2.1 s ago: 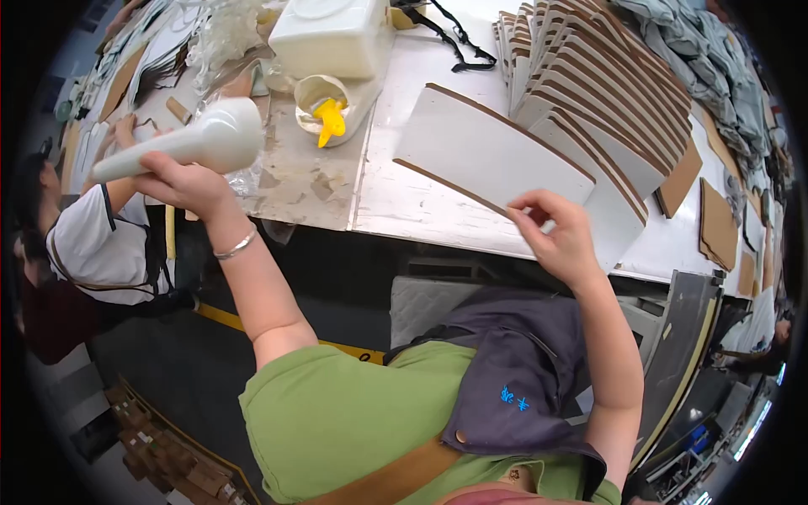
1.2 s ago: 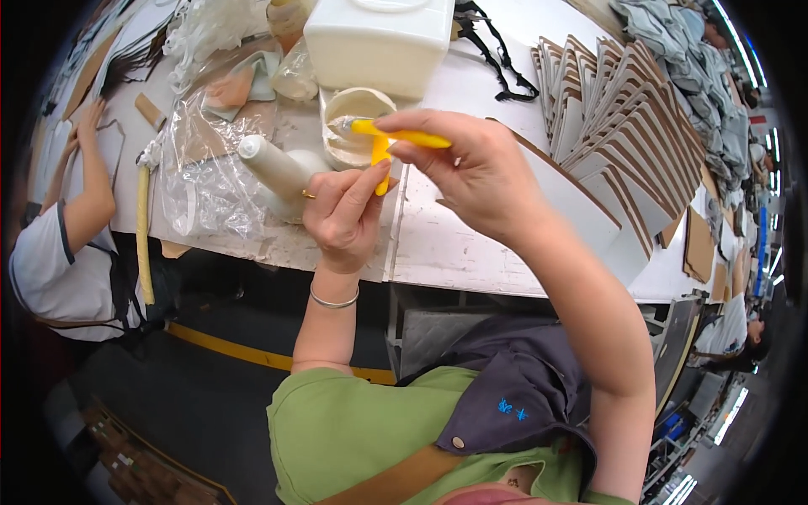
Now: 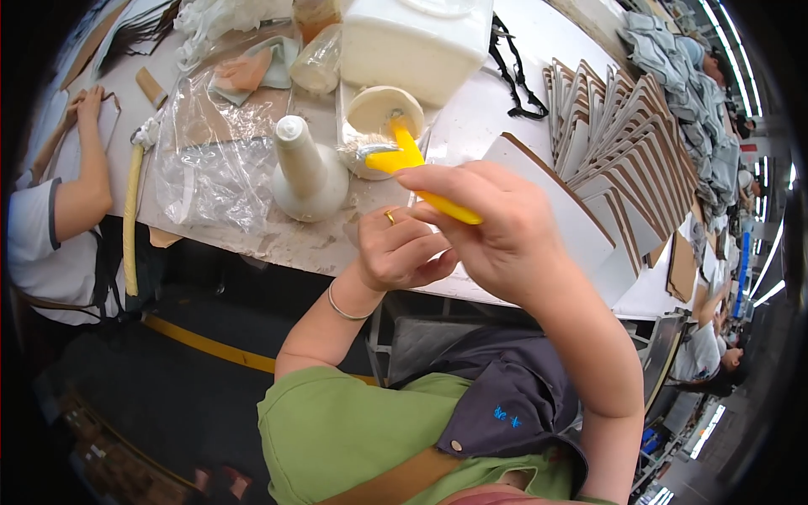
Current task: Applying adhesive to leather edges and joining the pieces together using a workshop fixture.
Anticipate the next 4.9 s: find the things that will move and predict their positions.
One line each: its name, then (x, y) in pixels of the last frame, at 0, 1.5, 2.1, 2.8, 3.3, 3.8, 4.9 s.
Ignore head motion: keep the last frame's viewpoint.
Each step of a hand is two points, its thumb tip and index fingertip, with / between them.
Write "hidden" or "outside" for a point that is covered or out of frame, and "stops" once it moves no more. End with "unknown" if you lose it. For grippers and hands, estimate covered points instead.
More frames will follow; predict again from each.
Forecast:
yellow-handled glue brush: (414, 177) (413, 149) (422, 195) (602, 233) (564, 297) (539, 312) (532, 312)
white panel with brown leather edges: (549, 215) (549, 215) (549, 215) (525, 219) (538, 269) (546, 280) (484, 296)
left hand: (459, 238)/(451, 239) (461, 247)/(458, 243) (459, 257)/(456, 243) (487, 189)/(461, 134) (497, 241)/(496, 213) (496, 260)/(494, 234) (422, 277)/(418, 258)
right hand: (421, 214)/(404, 180) (414, 186)/(409, 157) (423, 224)/(422, 193) (635, 290)/(626, 253) (562, 336)/(582, 318) (525, 356)/(557, 337) (532, 336)/(548, 322)

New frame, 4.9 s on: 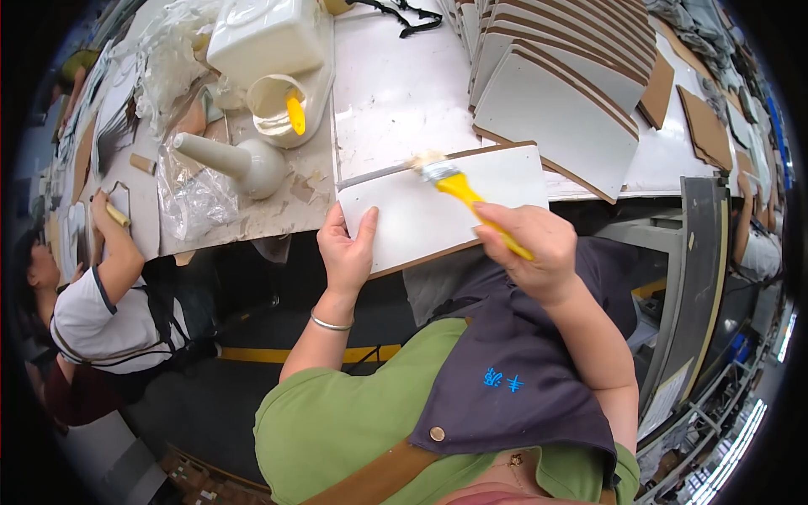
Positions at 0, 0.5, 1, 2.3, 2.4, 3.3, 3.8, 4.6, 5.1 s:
yellow-handled glue brush: (472, 202) (493, 202) (482, 220) (535, 204) (546, 203) (528, 177) (351, 218) (548, 184) (416, 199)
white panel with brown leather edges: (442, 208) (428, 218) hidden (428, 228) (427, 227) (415, 226) (407, 227) (424, 225) (414, 229)
left hand: (373, 212)/(368, 196) (370, 231)/(365, 214) unknown
right hand: (477, 227)/(483, 204) (501, 229)/(507, 213) (488, 241)/(492, 225) (530, 221)/(538, 213) (542, 216)/(550, 209) (533, 171)/(538, 175) (356, 216)/(360, 205) (563, 184)/(561, 181) (421, 204)/(429, 197)

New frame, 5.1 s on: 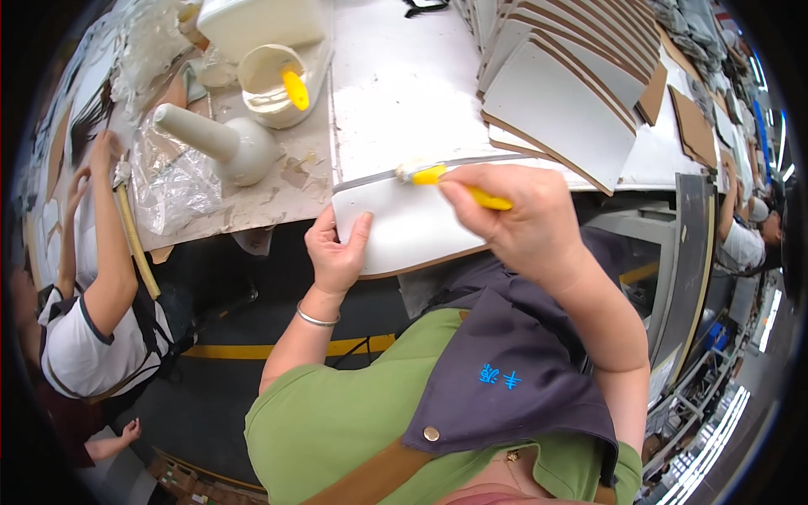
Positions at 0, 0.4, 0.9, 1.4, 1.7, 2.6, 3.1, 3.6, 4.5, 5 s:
white ceramic pestle: (225, 143) (225, 143) (221, 137) (138, 199) (145, 207) (301, 233) (206, 115) (280, 127) (255, 61) (258, 62)
yellow-handled glue brush: (452, 184) (276, 69) (246, 78) (246, 82) (246, 83) (275, 100) hidden hidden hidden hidden
white panel with brown leather edges: (436, 217) (411, 185) (356, 167) (356, 167) (356, 167) (436, 175) (443, 176) (443, 176) (443, 176) (459, 172)
left hand: (367, 217)/(361, 196) (370, 176)/(345, 144) (253, 129)/(205, 128) (130, 194)/(119, 183) (131, 208)/(117, 199) (362, 265)/(297, 251) (229, 98)/(179, 94) (314, 129)/(262, 100) (327, 82)/(253, 61) (427, 192)/(457, 155)
right hand: (446, 190)/(452, 183) (328, 53)/(316, 56) (250, 94)/(264, 79) (276, 113)/(276, 110) (278, 134)/(278, 130) (519, 155)/(508, 140) (565, 236)/(560, 222) (561, 241)/(556, 227) (569, 253)/(567, 240) (582, 265)/(579, 252)

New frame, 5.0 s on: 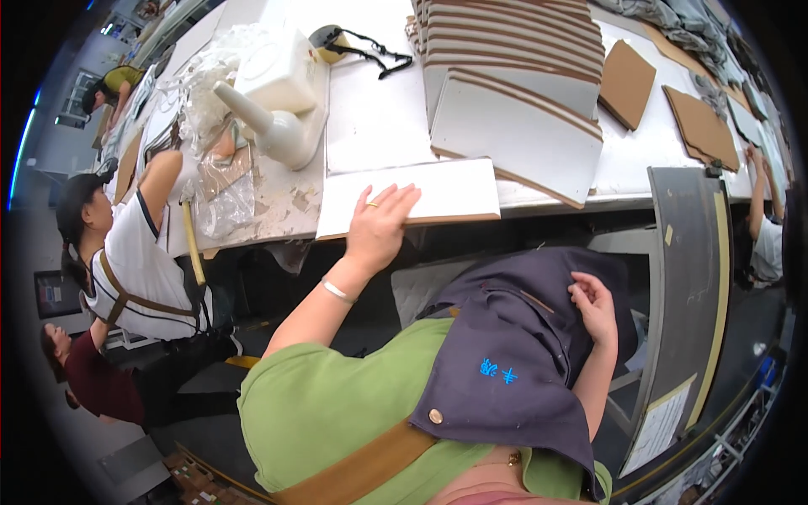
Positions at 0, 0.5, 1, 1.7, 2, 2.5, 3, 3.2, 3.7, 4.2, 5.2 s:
white panel with brown leather edges: (410, 197) outside (376, 39) stops
white panel with brown leather edges: (518, 139) (518, 139) (519, 144) (719, 269) (642, 326) (681, 330) (757, 305) (693, 303) (686, 306) (685, 307) (666, 364)
white panel with brown leather edges: (524, 98) (524, 98) (524, 98) (742, 223) (682, 319) (669, 333) (660, 294) stops
left hand: (393, 216)/(411, 184) outside (452, 113)/(425, 90) (716, 189)/(713, 177) (630, 315)/(681, 309) (693, 303)/(684, 299) (746, 302)/(758, 310) (685, 314)/(698, 311) (690, 301)/(710, 290) (691, 302)/(711, 292) (692, 331)/(721, 326)
right hand: (572, 288)/(570, 275) (571, 295)/(571, 282) (585, 297)/(584, 298) (693, 408)/(709, 397) (660, 387)/(675, 390) (640, 372)/(664, 369) (624, 333)/(649, 324) (667, 334)/(683, 323) (694, 339)/(708, 332) (695, 342)/(709, 336) (710, 341)/(715, 337)

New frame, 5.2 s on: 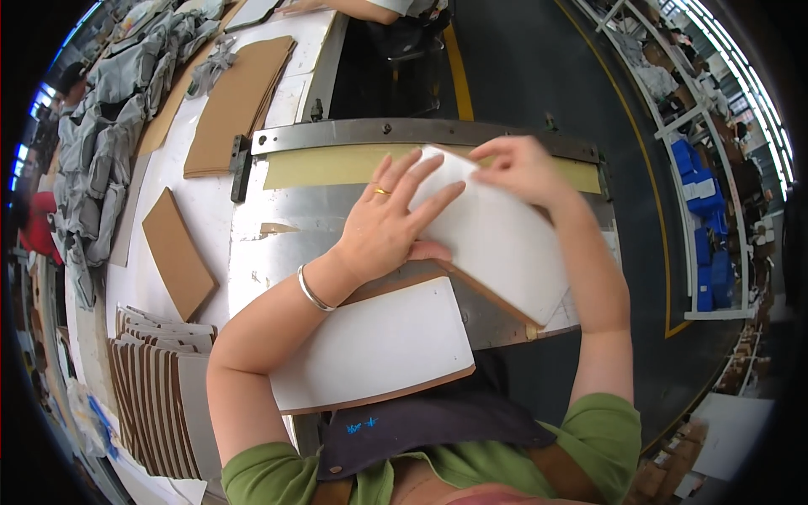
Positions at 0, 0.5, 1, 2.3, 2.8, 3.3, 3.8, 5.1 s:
white panel with brown leather edges: (495, 237) (439, 187) (432, 189) (475, 191) (468, 191) (453, 210) stops
left hand: (446, 245)/(451, 181) (422, 237)/(434, 189) (419, 236)/(426, 192) (465, 245)/(462, 195) (460, 247)/(457, 195) (443, 259)/(447, 210) (440, 262)/(447, 211) (438, 254)/(443, 206)
right hand: (478, 170)/(477, 145) (503, 237)/(492, 237) (471, 218)/(467, 179) (444, 110)/(445, 89) (401, 155)/(407, 153) (452, 124)/(453, 119) (478, 90)/(485, 81) (493, 127)/(488, 94)

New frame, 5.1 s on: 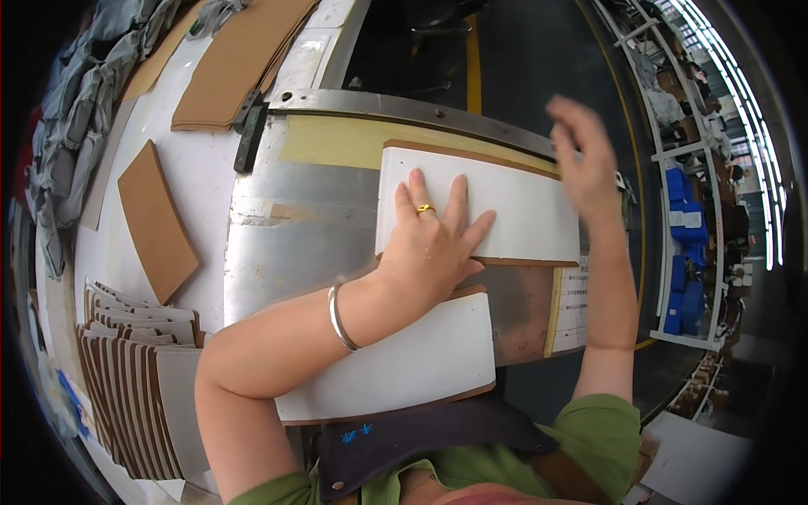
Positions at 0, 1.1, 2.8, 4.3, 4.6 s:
white panel with brown leather edges: (480, 207) (504, 197) (637, 308) stops
white panel with brown leather edges: (394, 360) (394, 360) (480, 186) (501, 199) (490, 186)
left hand: (473, 261)/(489, 212) (457, 226)/(479, 184) (456, 226)/(466, 168) (457, 250)/(484, 207) (452, 223)/(478, 180)
right hand: (558, 143)/(562, 109) (562, 180)/(579, 161) (521, 204)/(524, 172) (531, 258)/(529, 221) (517, 218)/(518, 177)

